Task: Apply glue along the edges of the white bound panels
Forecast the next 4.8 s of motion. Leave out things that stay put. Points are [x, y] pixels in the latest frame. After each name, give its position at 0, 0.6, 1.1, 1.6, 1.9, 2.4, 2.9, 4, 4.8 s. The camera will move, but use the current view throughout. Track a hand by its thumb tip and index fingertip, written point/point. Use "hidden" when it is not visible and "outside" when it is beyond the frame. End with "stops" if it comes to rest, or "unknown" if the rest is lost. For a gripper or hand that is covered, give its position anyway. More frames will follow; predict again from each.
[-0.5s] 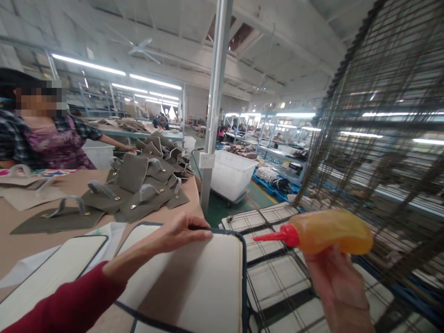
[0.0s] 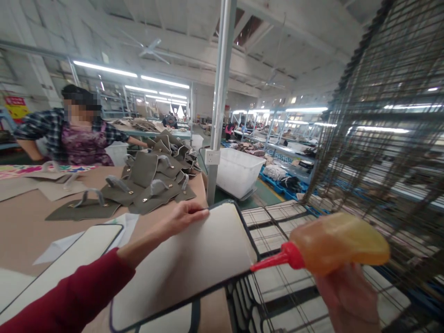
white panel with dark binding: [187, 264] [207, 268] [216, 255] [217, 251] [216, 253] [211, 257] [205, 264] [200, 271] [202, 267]
glue bottle with red nozzle: [332, 245] [322, 224] [313, 204] [309, 204] [305, 207] [296, 217] [289, 222] [288, 233] [293, 243]
left hand: [212, 214]/[204, 223] [195, 234]/[199, 231] [199, 243]/[196, 223] [199, 240]/[196, 219] [200, 240]/[197, 219] [199, 235]/[197, 216] [199, 230]/[197, 213] [200, 223]/[200, 210] [202, 217]/[201, 207]
right hand: [339, 249]/[335, 228] [325, 227]/[328, 215] [313, 207]/[322, 197] [311, 208]/[319, 199] [305, 211]/[315, 201] [297, 221]/[305, 209] [289, 226]/[295, 215] [288, 238]/[292, 227] [294, 246]/[295, 239]

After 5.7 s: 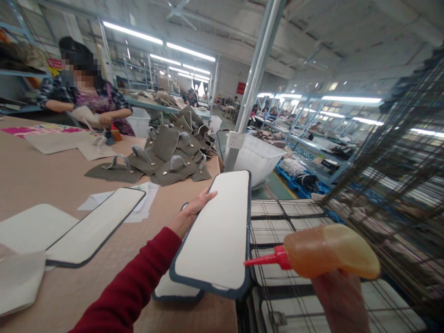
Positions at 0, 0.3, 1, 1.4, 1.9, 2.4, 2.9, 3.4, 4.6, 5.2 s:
white panel with dark binding: [218, 230] [217, 225] [213, 213] [216, 211] [218, 211] [218, 210] [217, 208] [217, 207] [225, 197] [242, 206]
glue bottle with red nozzle: [325, 253] [325, 252] [323, 252] [321, 260] [319, 258] [315, 259] [309, 263] [301, 266] [264, 236] [259, 225]
left hand: [219, 194]/[216, 186] [215, 192]/[214, 185] [202, 189]/[203, 183] [200, 191]/[199, 186] [199, 191]/[197, 188] [198, 191]/[196, 188] [198, 190]/[195, 186] [198, 191]/[194, 187] [217, 201]/[220, 197] [211, 241]/[213, 233]

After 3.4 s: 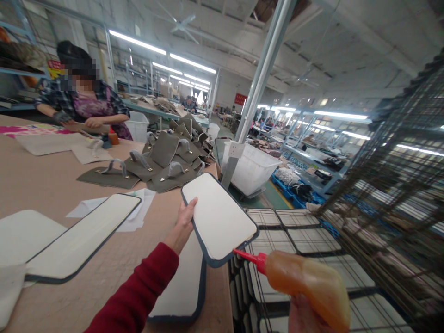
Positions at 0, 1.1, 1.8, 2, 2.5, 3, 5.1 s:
white panel with dark binding: [216, 217] [225, 207] [243, 218] [202, 229] [176, 228] [169, 250] [191, 253]
glue bottle with red nozzle: [304, 282] [266, 250] [260, 238] [234, 242] [274, 264] [347, 265] hidden
left hand: [198, 200]/[194, 196] [217, 211]/[219, 207] [211, 254]/[213, 245] [199, 213]/[203, 191] [187, 207]/[201, 202] [182, 224]/[202, 219] [191, 230]/[207, 217]
right hand: [292, 287]/[314, 276] [274, 257]/[266, 247] [267, 242]/[263, 236] [242, 245]/[236, 240] [290, 269]/[286, 257] [350, 273]/[363, 255] unknown

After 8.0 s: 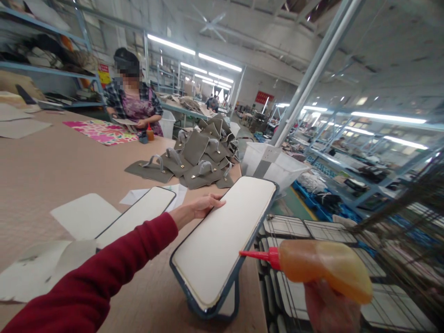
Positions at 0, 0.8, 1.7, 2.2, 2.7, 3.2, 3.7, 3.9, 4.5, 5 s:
white panel with dark binding: [225, 237] [220, 216] [202, 220] [205, 222] [204, 222] [207, 233] [210, 234] [212, 232] [213, 230] [208, 231]
glue bottle with red nozzle: [320, 270] [286, 253] [352, 222] [329, 214] [312, 224] [281, 214] [277, 222] [251, 248] [256, 248] [272, 243]
left hand: [229, 204]/[232, 201] [222, 192]/[223, 190] [201, 202]/[209, 194] [198, 208]/[208, 201] [198, 207]/[206, 199] [211, 211]/[217, 202] [210, 214]/[222, 204] [209, 213]/[222, 203] [213, 209]/[225, 198] [211, 208]/[223, 198]

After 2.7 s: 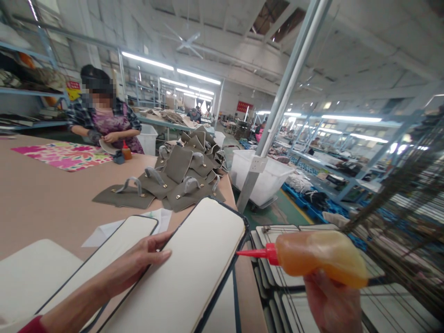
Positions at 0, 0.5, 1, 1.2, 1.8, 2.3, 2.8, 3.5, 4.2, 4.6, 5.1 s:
white panel with dark binding: [186, 272] [193, 281] [197, 283] [200, 278] [201, 275] [195, 277] [198, 277] [183, 280] [188, 279] [193, 273] [209, 274]
glue bottle with red nozzle: [316, 255] [279, 242] [275, 250] [250, 292] [255, 294] [274, 280] [276, 253] [352, 261] [335, 261] [296, 279] [310, 252]
left hand: [176, 253]/[189, 234] [197, 249]/[204, 233] [195, 255]/[210, 235] [195, 252]/[210, 232] [199, 246]/[213, 226] [197, 244]/[211, 226] [198, 245]/[213, 227] [181, 251]/[197, 232] [181, 254]/[194, 235] [189, 243]/[201, 224] [209, 242]/[218, 223]
right hand: [310, 265]/[319, 253] [280, 249]/[290, 236] [272, 259]/[284, 243] [255, 299]/[272, 269] [260, 291]/[278, 265] [273, 286]/[288, 265] [269, 264]/[289, 247] [348, 262]/[356, 247] [333, 269]/[345, 261] [304, 294]/[303, 278] [310, 258]/[322, 248]

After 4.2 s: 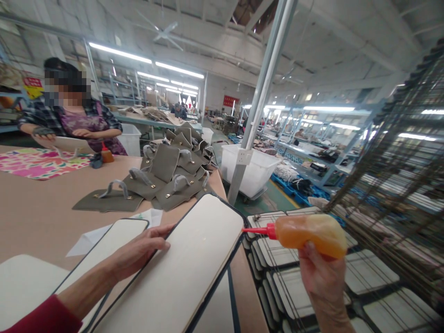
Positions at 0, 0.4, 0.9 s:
white panel with dark binding: [180, 268] [185, 262] [201, 261]
glue bottle with red nozzle: [307, 233] [277, 254] [288, 229]
left hand: [172, 246]/[184, 228] [178, 235]/[191, 217] [199, 233]/[207, 215]
right hand: [306, 239]/[316, 232] [283, 264]/[283, 252] [287, 233]/[298, 224]

